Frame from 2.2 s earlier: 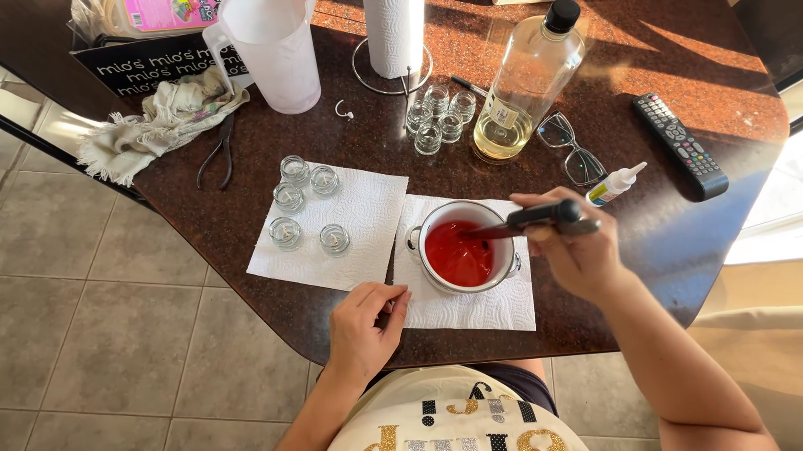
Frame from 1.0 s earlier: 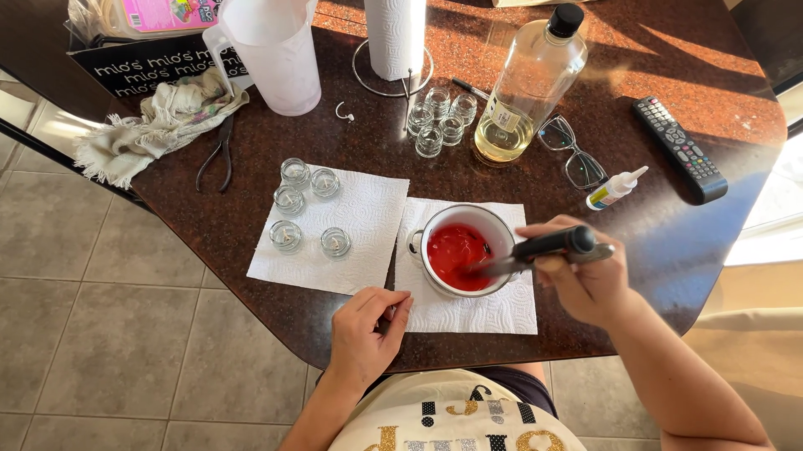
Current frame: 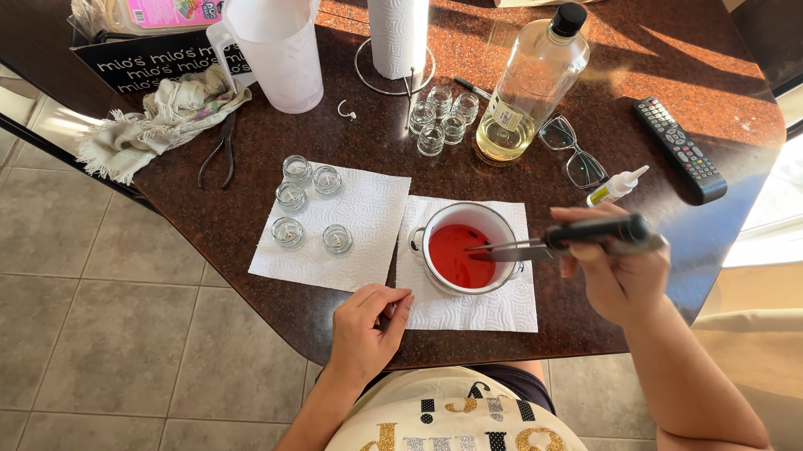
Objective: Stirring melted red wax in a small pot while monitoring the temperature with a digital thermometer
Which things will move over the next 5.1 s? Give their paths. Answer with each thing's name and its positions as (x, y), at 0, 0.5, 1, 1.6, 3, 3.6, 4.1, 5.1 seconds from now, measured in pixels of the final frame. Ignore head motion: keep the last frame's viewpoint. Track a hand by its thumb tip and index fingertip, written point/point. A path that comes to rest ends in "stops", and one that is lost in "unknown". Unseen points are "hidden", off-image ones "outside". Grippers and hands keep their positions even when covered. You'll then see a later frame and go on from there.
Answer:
metal table knife: (552, 251) (501, 212) (540, 204) (533, 222) (520, 226) stops
black digital probe thermometer: (562, 236) (492, 184) (458, 180) stops
paper towel roll: (398, 33) (398, 33) (398, 33) (398, 33) (398, 33) (400, 1) (405, 6) (386, 2)
left hand: (408, 298)/(409, 297) (432, 207)/(421, 209) (472, 115)/(478, 110) (464, 112)/(467, 108) (393, 41)/(393, 60) outside outside (326, 56)/(322, 58)
right hand: (580, 241)/(564, 212) (505, 173)/(488, 177) (532, 174)/(519, 175) (547, 182)/(524, 188) (591, 259)/(592, 267) (592, 247)/(590, 252) (600, 223)/(600, 206) outside

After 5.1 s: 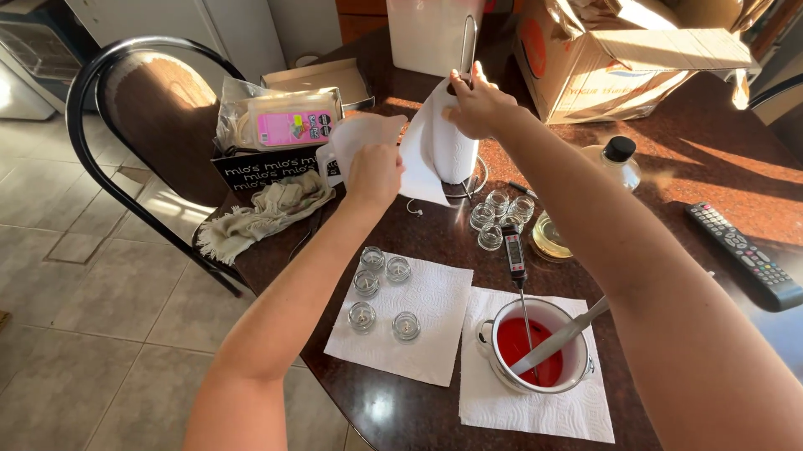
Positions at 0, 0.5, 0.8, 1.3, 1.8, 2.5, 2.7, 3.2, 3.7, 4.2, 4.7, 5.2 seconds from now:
metal table knife: (571, 331) (571, 331) (571, 331) (571, 331) (571, 331) (571, 331) (571, 331) (571, 331) (571, 331) (593, 323) (661, 365) (666, 360)
black digital probe thermometer: (518, 276) (518, 276) (518, 276) (518, 276) (518, 276) (518, 276) (518, 276) (518, 276) (518, 276) (512, 272) (552, 284) (559, 282)
white paper towel sheet: (424, 153) (421, 161) (408, 183) (448, 256) (478, 392) (595, 426) (691, 411) (621, 366) (623, 362) stops
paper towel roll: (457, 132) (459, 133) (472, 162) stops
left hand: (401, 167)/(398, 169) (382, 205)/(389, 198) (377, 203)/(371, 192) (390, 247)/(382, 224) (456, 352)/(428, 388) (565, 387)/(579, 388) (574, 420)/(582, 389) (554, 447)/(563, 442) (544, 444)/(549, 433) (520, 241)/(506, 224) (576, 274)/(579, 232) (584, 292)/(589, 245)
right hand: (442, 107)/(452, 73) (469, 115)/(454, 73) (528, 76)/(463, 94) (502, 245)/(496, 225) (504, 444)/(498, 420) outside (717, 429)/(737, 400) (624, 345)/(613, 311) (588, 335)/(581, 295) (598, 280)/(587, 292) (651, 344)/(641, 345) (666, 332)/(652, 336)

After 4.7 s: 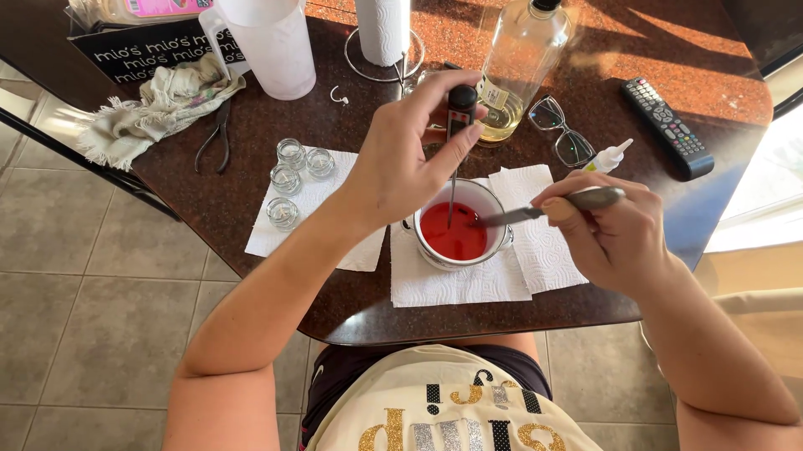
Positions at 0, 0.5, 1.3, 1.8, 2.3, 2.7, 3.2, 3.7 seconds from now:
metal table knife: (546, 209) (550, 207) (549, 244) (667, 223) (612, 216) (585, 225) (574, 225) (541, 207)
black digital probe thermometer: (457, 148) (461, 142) (443, 134) (530, 153) (607, 251) (579, 259) (591, 263) (591, 263)
left hand: (477, 130)/(482, 81) (482, 147)/(488, 91) (457, 96)/(453, 50) (542, 170)/(572, 90) (686, 290)/(719, 271) (627, 293)/(643, 279) (625, 337)/(637, 337) (245, 137)/(253, 131)
right hand: (552, 202)/(546, 207) (569, 191)/(558, 198) (576, 241)/(561, 238) (737, 209)/(709, 215) (660, 203)/(634, 209) (605, 234)/(603, 221) (603, 231)/(597, 220) (564, 226)/(559, 219)

